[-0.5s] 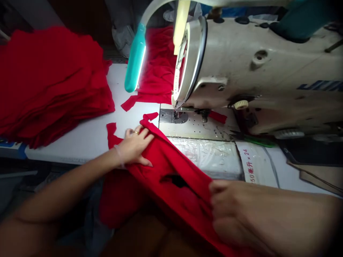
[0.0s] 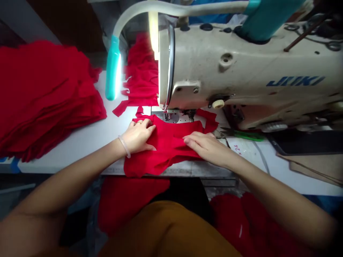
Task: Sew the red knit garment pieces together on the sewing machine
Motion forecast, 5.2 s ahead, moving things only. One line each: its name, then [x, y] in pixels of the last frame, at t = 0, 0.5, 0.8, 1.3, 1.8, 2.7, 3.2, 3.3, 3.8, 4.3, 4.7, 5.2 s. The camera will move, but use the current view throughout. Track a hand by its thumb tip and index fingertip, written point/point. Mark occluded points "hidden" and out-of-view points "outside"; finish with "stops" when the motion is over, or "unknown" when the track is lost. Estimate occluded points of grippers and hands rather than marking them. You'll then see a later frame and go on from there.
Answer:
red knit garment panel with straps: [166, 145] [168, 150] [165, 151] [168, 147] [164, 148] [164, 148] [164, 148] [164, 148] [169, 154] [166, 153] [167, 151] [163, 140]
small red knit fabric piece: hidden hidden hidden hidden [149, 191] [158, 207] [142, 186] [110, 187] [133, 139] [132, 138] [129, 138] [123, 130]
left hand: [155, 148]/[155, 129] [155, 152]/[155, 124] [141, 150]/[151, 122] [153, 148]/[155, 120] [148, 196]/[150, 188] [160, 211]/[157, 204] [117, 175]/[121, 180] [109, 158]/[115, 159] [167, 120]/[166, 120] unknown
right hand: [182, 143]/[182, 142] [189, 171]/[183, 169] [186, 150]/[195, 156] [201, 119]/[203, 110] [167, 196]/[152, 192] [171, 205]/[167, 207] [161, 190]/[159, 184] [149, 206]/[132, 200] [176, 144]/[169, 144] [174, 146]/[169, 146] [175, 147]/[170, 144] [171, 131]/[169, 118]

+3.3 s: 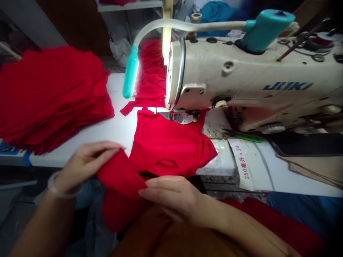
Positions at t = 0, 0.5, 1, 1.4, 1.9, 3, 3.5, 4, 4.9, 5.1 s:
red knit garment panel with straps: [173, 143] [173, 152] [171, 150] [172, 148] [167, 139] [166, 139] [166, 129] [167, 131] [172, 144] [171, 144]
small red knit fabric piece: [123, 175] [139, 136] [139, 135] [136, 136] [130, 128] [130, 126] [128, 121] [129, 120] [147, 157] [151, 156]
left hand: [122, 150]/[127, 152] [172, 120]/[170, 120] unknown
right hand: [159, 192]/[144, 186] [180, 142]/[173, 142] [179, 143]/[173, 144] [180, 145]/[175, 143] [175, 131]/[173, 118] [177, 133]/[172, 130] [198, 125]/[197, 122] [282, 135]/[275, 129] [178, 125]/[177, 124] [175, 132]/[173, 120]

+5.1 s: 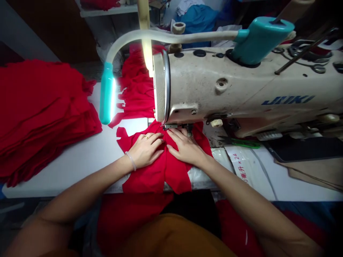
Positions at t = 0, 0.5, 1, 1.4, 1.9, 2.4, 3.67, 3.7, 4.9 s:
small red knit fabric piece: [145, 175] [146, 173] [147, 165] [124, 152] [157, 164] [157, 165] [160, 159] [160, 159] [174, 174]
left hand: [162, 149]/[163, 141] [160, 148]/[162, 143] [158, 193]/[152, 173] [114, 173]/[121, 162] [156, 185]/[162, 180] [159, 182]/[162, 172] [161, 183]/[169, 178] [161, 182]/[168, 178] [155, 141]/[161, 134]
right hand: [168, 145]/[166, 131] [171, 150]/[165, 144] [189, 153]/[172, 151] [153, 231]/[148, 199] [169, 209]/[165, 208] [161, 215]/[153, 211] [175, 199]/[172, 189] [175, 199]/[172, 189] [180, 218]/[176, 213]

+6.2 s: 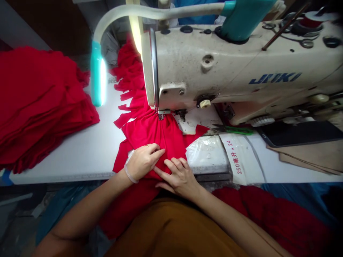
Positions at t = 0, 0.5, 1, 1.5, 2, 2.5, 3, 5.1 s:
red knit garment panel with straps: [158, 137] [158, 136] [155, 133] [153, 125] [155, 123] [155, 122] [154, 121] [134, 95]
small red knit fabric piece: [167, 141] [167, 138] [160, 136] [155, 132] hidden hidden hidden hidden
left hand: [160, 154]/[165, 150] [159, 158]/[163, 153] [157, 141]/[161, 137] [154, 124]/[158, 122] [152, 131]/[151, 132] [159, 133]/[158, 122] [156, 131]/[159, 127] unknown
right hand: [157, 183]/[154, 168] [166, 167]/[160, 159] [167, 131]/[164, 121] [162, 136]/[160, 127] [170, 127]/[171, 125] [167, 127]/[162, 118] [282, 127]/[283, 114] [163, 167]/[156, 157]

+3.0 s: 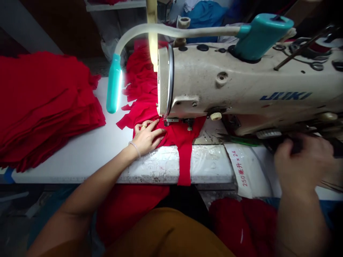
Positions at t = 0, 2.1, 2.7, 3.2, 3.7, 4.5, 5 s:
red knit garment panel with straps: [161, 127] [144, 101] stops
red knit garment panel with straps: hidden hidden [138, 158] [138, 161] [175, 170] [167, 152] [167, 152]
right hand: [290, 143]/[291, 130] [169, 176]/[163, 165] [152, 176]/[153, 177] [162, 161]/[152, 151] [219, 199]/[228, 190] [180, 191]/[178, 193] [164, 206]/[159, 203]

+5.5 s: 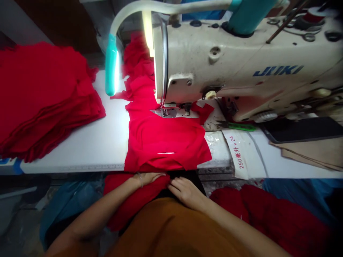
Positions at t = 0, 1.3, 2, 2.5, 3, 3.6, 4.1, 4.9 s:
red knit garment panel with straps: [166, 141] [169, 146] [163, 141] [162, 132] [160, 131] [158, 129] [165, 141] [166, 141]
small red knit fabric piece: [150, 189] [135, 130] [125, 127] [123, 117] [122, 117] [121, 116] [136, 154] [144, 154]
left hand: [166, 174]/[167, 176] [162, 114]/[160, 112] [158, 138]/[165, 137] [157, 118]/[161, 118] unknown
right hand: [172, 187]/[169, 188] [172, 141]/[168, 143] [180, 134]/[172, 121] [230, 113]/[227, 111] [279, 121]/[270, 118] [175, 134]/[170, 125] [170, 121]/[168, 116] [171, 130]/[165, 126]

